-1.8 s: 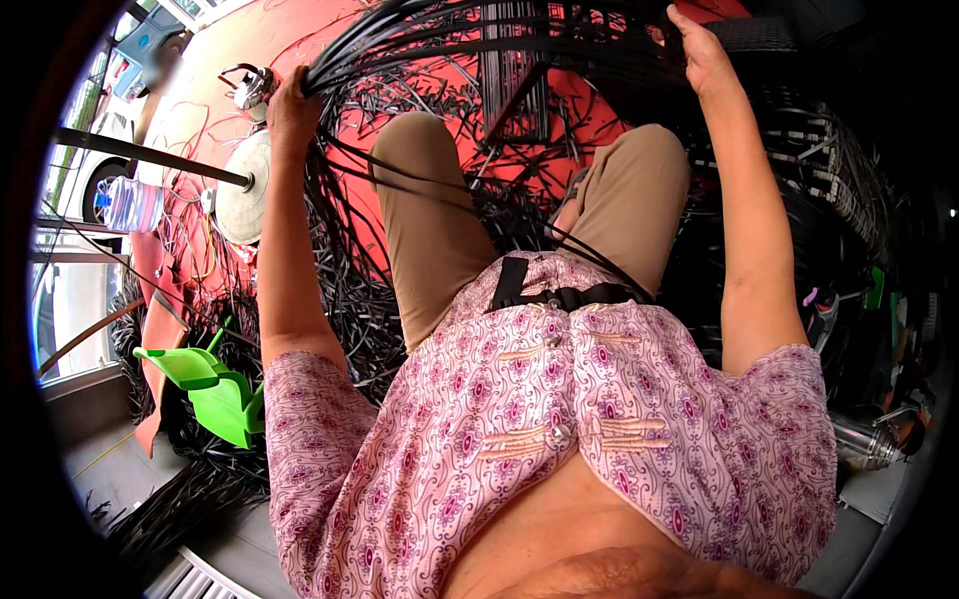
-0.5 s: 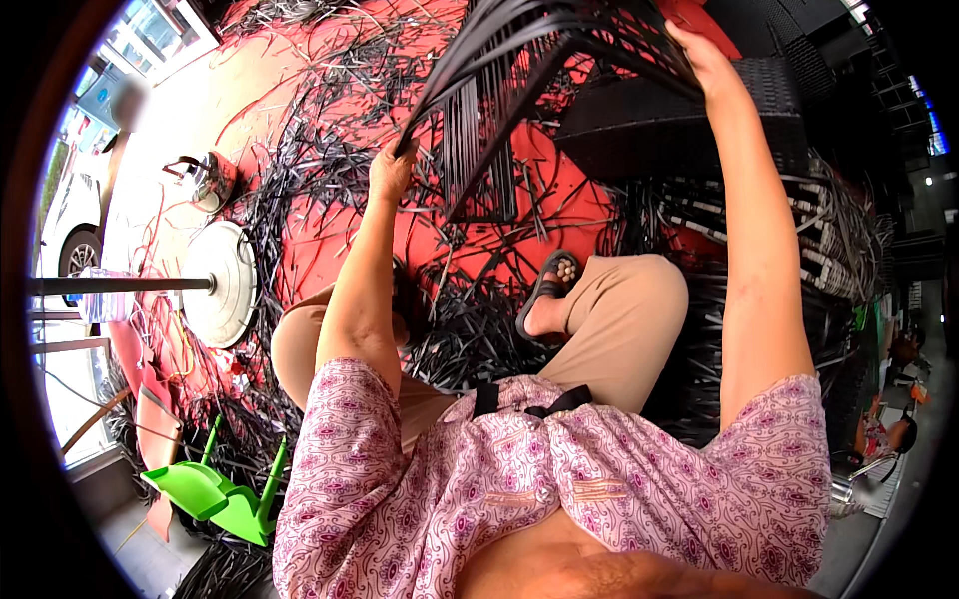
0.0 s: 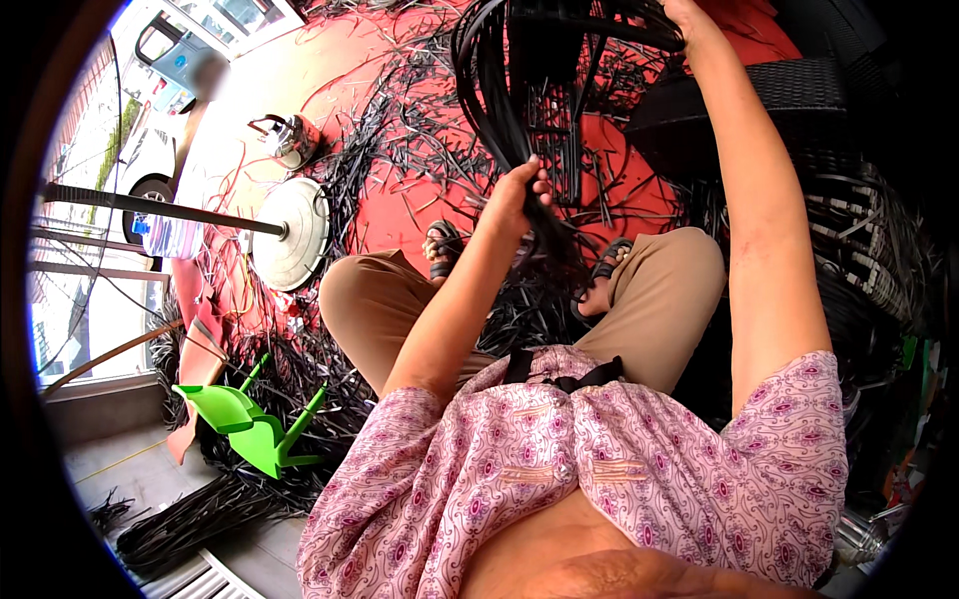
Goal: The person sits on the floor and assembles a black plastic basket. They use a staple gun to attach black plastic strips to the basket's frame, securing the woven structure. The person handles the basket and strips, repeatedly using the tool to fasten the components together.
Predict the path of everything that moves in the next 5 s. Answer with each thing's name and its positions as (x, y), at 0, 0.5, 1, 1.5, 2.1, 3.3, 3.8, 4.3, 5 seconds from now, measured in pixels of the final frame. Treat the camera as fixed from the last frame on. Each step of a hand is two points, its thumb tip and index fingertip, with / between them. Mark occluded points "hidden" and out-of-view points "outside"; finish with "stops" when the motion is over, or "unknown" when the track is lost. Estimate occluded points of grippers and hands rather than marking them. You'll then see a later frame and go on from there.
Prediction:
partly woven black basket frame with loose strips: (562, 75) (535, 73) (542, 53) (533, 62) (541, 12) (597, 70) (554, 13) outside outside
left hand: (533, 155)/(538, 173) (548, 65)/(563, 65) (534, 46)/(547, 46) (535, 53)/(546, 57) (543, 91)/(551, 98) (546, 142)/(518, 133) outside outside outside
right hand: outside/(627, 7) outside outside outside outside/(622, 5) (689, 38)/(664, 45) outside outside outside

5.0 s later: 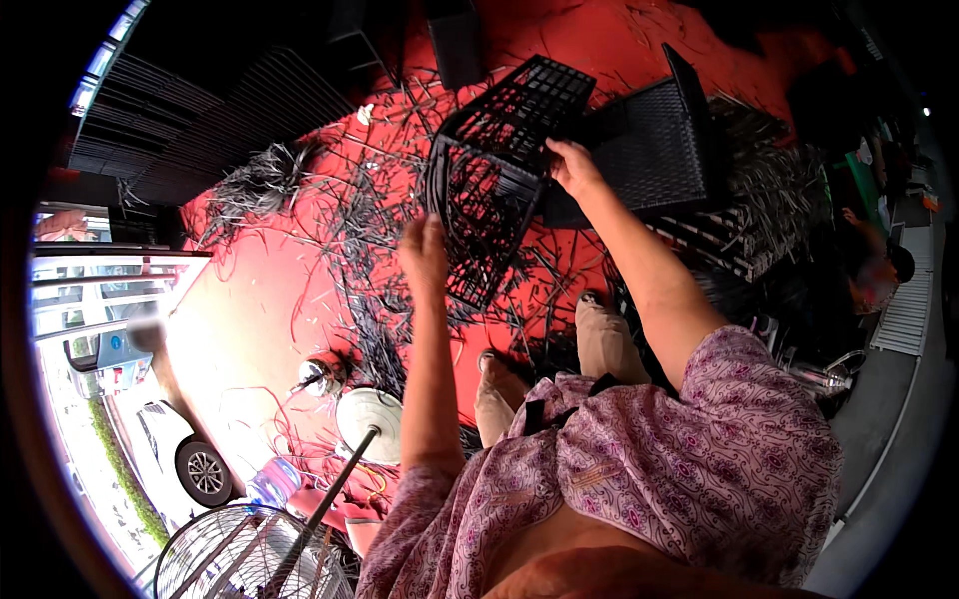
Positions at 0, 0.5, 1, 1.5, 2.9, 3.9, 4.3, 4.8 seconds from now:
partly woven black basket frame with loose strips: (502, 172) (510, 127) (550, 19) outside outside outside outside outside
left hand: (436, 218)/(431, 213) (445, 171)/(463, 176) (498, 4)/(501, 11) outside outside (442, 67)/(442, 72) (404, 158)/(397, 154) (410, 131)/(415, 130)
right hand: (549, 142)/(550, 140) (560, 133)/(545, 145) (599, 0)/(577, 10) outside outside (602, 115)/(601, 124) (565, 238)/(563, 239) (522, 203)/(533, 212)

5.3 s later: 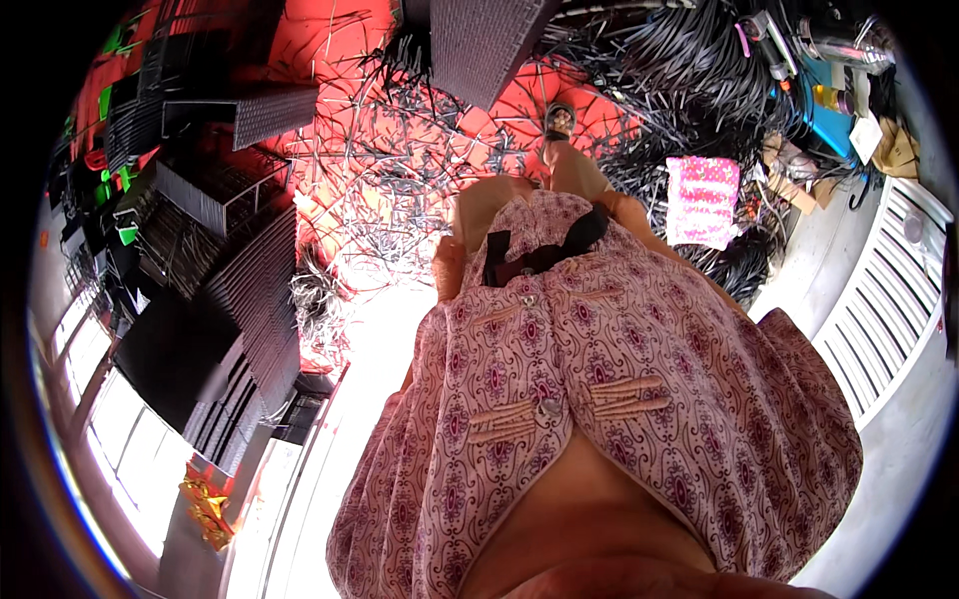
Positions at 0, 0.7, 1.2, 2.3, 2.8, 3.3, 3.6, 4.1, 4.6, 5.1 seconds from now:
tightly woven black basket: (479, 37) (479, 37) (479, 37) hidden hidden (457, 157) (529, 157) (628, 179) (619, 165) (636, 174)
left hand: (462, 244)/(457, 243) (596, 268)/(592, 264) (535, 78)/(530, 72) unknown
right hand: (597, 209)/(595, 203) (642, 171)/(641, 162) (645, 142)/(637, 128) (691, 164)/(688, 154) (658, 135)/(649, 119) (650, 119)/(638, 102) (678, 113)/(661, 100) (713, 234)/(700, 222) (670, 219)/(659, 214) (671, 225)/(661, 218)

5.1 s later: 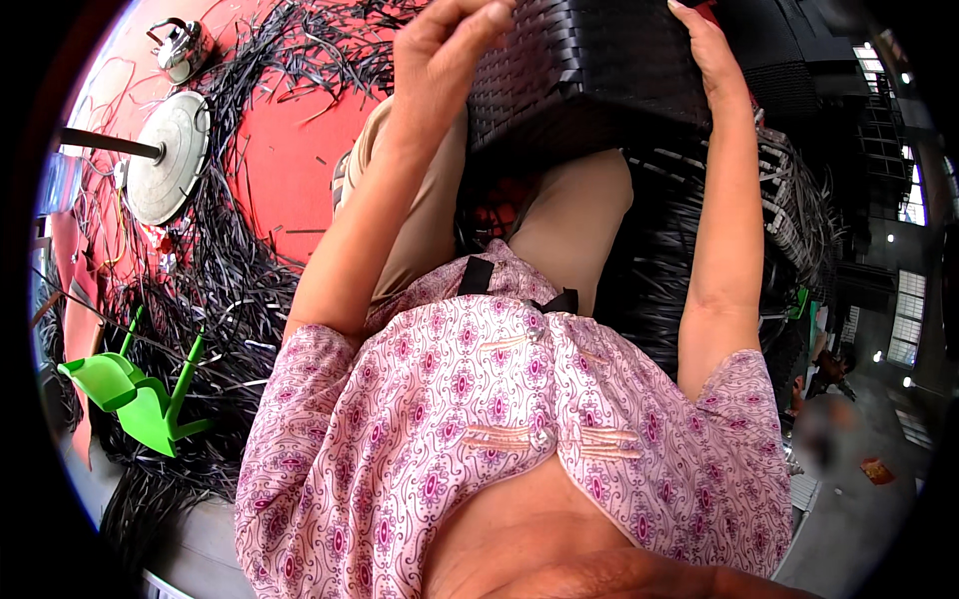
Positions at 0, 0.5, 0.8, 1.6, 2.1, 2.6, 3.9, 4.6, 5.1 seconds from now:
left hand: (501, 17)/(509, 5) (540, 90)/(541, 74) (541, 94)/(540, 74) (483, 71)/(484, 57) (485, 5)/outside (521, 24)/(508, 6) (576, 36)/outside outside (740, 98)/(705, 75)
right hand: (674, 7)/(653, 15) (676, 3)/(653, 10) (679, 8)/(658, 8) (686, 24)/(660, 16) outside outside outside (627, 190)/(638, 177) (648, 145)/(655, 123)

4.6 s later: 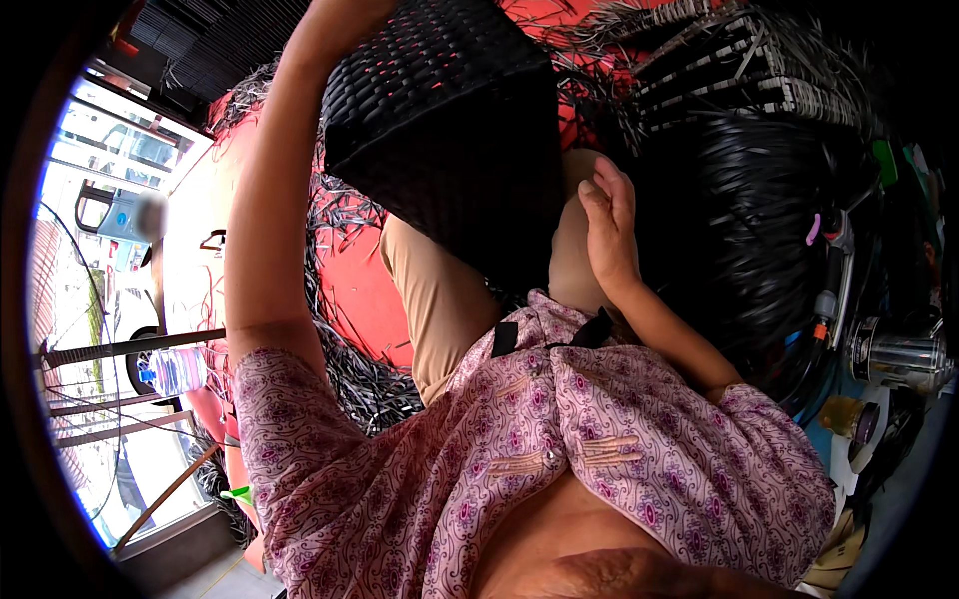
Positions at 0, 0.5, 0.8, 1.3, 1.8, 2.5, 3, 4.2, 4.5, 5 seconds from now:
tightly woven black basket: (450, 135) (450, 133) (424, 125) (369, 108) (324, 127) (368, 195) (424, 230) (433, 179) (445, 180) (431, 179)
left hand: outside (560, 35)/(532, 44) outside/(478, 17) outside/(305, 32) (214, 93)/(237, 93) (269, 183)/(269, 179) (351, 256)/(346, 238) (353, 234)/(275, 253) (374, 219)/(291, 228) (348, 219)/(326, 210)
right hand: (587, 190)/(602, 165) (548, 147)/(557, 115) (523, 110)/(529, 83) (408, 29)/(408, 8) (301, 36)/(290, 34) (361, 20)/outside (469, 102)/(419, 107) (478, 72)/(460, 81) (500, 79)/(477, 83) (507, 86)/(488, 84)

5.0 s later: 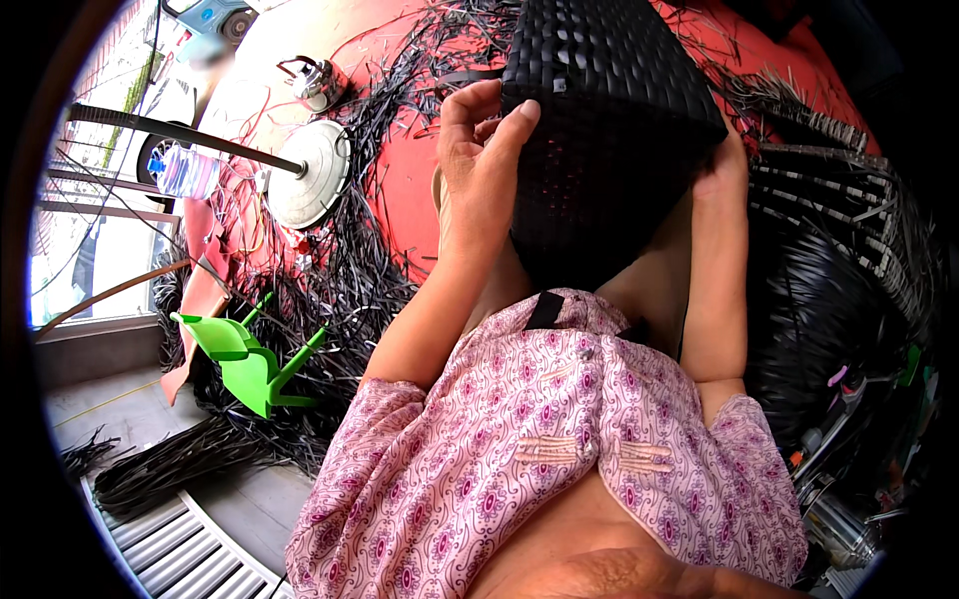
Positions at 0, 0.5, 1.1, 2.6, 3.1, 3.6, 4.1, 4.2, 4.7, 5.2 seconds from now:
tightly woven black basket: (607, 127) (604, 126) (603, 131) (598, 116) (586, 111) (582, 119) (588, 116) (588, 116) (583, 120) (576, 123)
left hand: (529, 110)/(497, 86) (548, 128)/(486, 82) (547, 30)/(542, 50) (557, 30)/(559, 36) (560, 24)/(563, 34) (545, 25)/(550, 36) stops
right hand: (706, 99)/(689, 85) (708, 108)/(690, 92) (710, 109)/(695, 91) (726, 130)/(707, 113) (700, 45)/(682, 28) (558, 76)/(537, 70) (571, 29)/(562, 30) (569, 46)/(561, 43) (560, 87)/(550, 74) (562, 106)/(552, 71)

